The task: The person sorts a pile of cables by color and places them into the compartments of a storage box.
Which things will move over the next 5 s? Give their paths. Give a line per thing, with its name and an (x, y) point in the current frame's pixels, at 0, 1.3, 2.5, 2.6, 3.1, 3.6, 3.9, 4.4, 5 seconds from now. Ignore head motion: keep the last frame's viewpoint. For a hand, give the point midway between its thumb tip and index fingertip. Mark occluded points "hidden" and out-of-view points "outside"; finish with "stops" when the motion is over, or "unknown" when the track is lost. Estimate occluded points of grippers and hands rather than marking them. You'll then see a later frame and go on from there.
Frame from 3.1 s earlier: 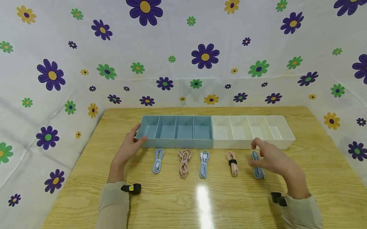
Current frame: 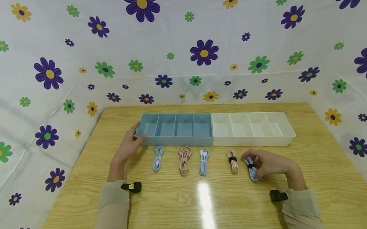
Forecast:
blue coiled cable with black strap: (252, 167) (250, 162) (248, 147) (247, 146) (241, 144) (233, 141) (225, 137) (218, 133) (207, 127)
right hand: (238, 164) (236, 157) (238, 143) (237, 143) (232, 141) (223, 138) (216, 134) (210, 130) (200, 123)

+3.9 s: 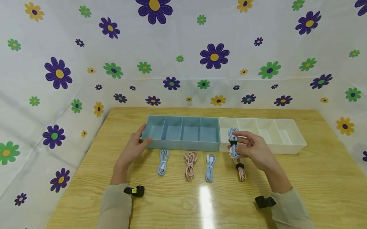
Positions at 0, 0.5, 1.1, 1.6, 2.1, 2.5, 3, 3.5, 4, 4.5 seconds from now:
blue coiled cable with black strap: (233, 143) (226, 138) (215, 131) (212, 128) (206, 129) (205, 130) (204, 130) (204, 131) hidden hidden
right hand: (224, 139) (218, 134) (208, 127) (204, 123) (202, 118) stops

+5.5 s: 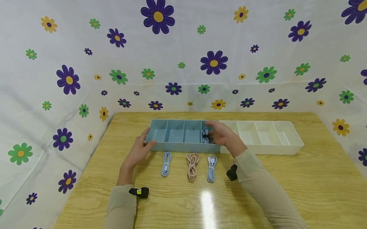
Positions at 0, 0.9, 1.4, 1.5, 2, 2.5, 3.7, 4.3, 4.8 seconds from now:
right hand: (201, 123) (208, 118) (221, 126) (224, 127) (225, 132) (227, 134) (228, 137) (221, 140) (214, 145)

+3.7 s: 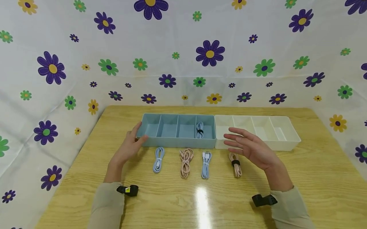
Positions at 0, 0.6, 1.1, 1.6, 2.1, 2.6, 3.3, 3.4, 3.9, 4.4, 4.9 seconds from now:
light blue coiled cable with white plugs: (206, 165) (206, 165) (206, 165) (206, 165) (206, 165) (206, 165) (211, 167) (212, 166) (214, 162) (211, 151) (214, 147)
right hand: (223, 132) (216, 136) (209, 141) (203, 146) (197, 152) (192, 159) (198, 166) (200, 166) (205, 159) (202, 148) (206, 141)

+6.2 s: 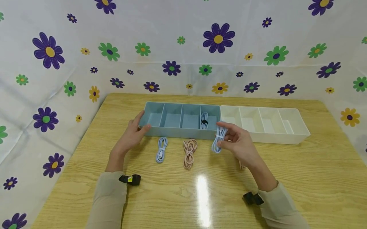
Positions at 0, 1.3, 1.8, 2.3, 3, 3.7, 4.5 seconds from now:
light blue coiled cable with white plugs: (219, 139) (211, 129) (208, 122) (209, 115) (203, 114) (196, 113) (193, 114)
right hand: (210, 132) (200, 122) (201, 113) (202, 107) (195, 113) (188, 112) (184, 114)

